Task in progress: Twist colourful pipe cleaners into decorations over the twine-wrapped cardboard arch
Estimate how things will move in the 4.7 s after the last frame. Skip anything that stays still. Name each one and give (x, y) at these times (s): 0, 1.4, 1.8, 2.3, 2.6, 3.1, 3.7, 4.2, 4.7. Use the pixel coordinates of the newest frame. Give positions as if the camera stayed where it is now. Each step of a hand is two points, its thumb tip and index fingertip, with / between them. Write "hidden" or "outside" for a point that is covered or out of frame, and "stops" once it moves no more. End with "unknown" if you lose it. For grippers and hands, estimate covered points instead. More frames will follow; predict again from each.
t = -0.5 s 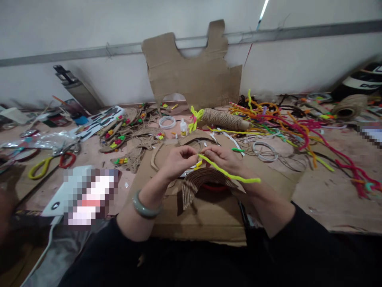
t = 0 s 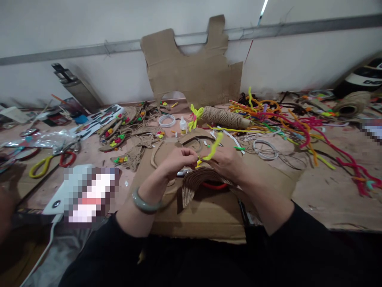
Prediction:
neon yellow pipe cleaner: (211, 152) (203, 143) (207, 142) (206, 147) (203, 152) (196, 151) (200, 151) (199, 156) (199, 159)
left hand: (200, 161)/(196, 162) (201, 158)/(202, 160) (202, 154)/(201, 157) (201, 157)/(201, 160) (202, 157)/(203, 160) (197, 154)/(200, 157) (199, 153)/(199, 155) (200, 158)/(199, 163) (201, 161)/(200, 166)
right hand: (205, 157)/(203, 163) (200, 151)/(203, 155) (204, 147)/(205, 151) (206, 149)/(201, 151) (204, 150)/(201, 152) (201, 153)/(197, 155) (203, 152)/(200, 155) (201, 155)/(198, 158) (206, 157)/(202, 163)

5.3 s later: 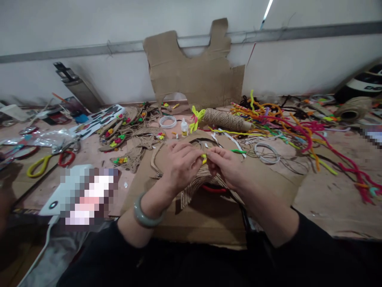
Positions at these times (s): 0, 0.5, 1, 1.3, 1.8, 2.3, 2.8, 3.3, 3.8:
neon yellow pipe cleaner: (204, 159) (200, 152) (201, 157) (201, 155) (202, 157) (200, 164) (201, 159) (198, 158) (200, 168)
left hand: (200, 156)/(202, 158) (201, 153)/(201, 152) (198, 157)/(201, 157) (198, 155)/(202, 156) (201, 158)/(200, 160) (205, 163)/(201, 163) (201, 161)/(202, 162) (201, 157)/(199, 158) (205, 164)/(201, 165)
right hand: (204, 151)/(208, 160) (202, 158)/(198, 160) (206, 155)/(201, 157) (207, 155)/(201, 156) (204, 156)/(202, 158) (207, 159)/(202, 162) (205, 156)/(205, 161) (205, 155)/(204, 158) (205, 161)/(202, 164)

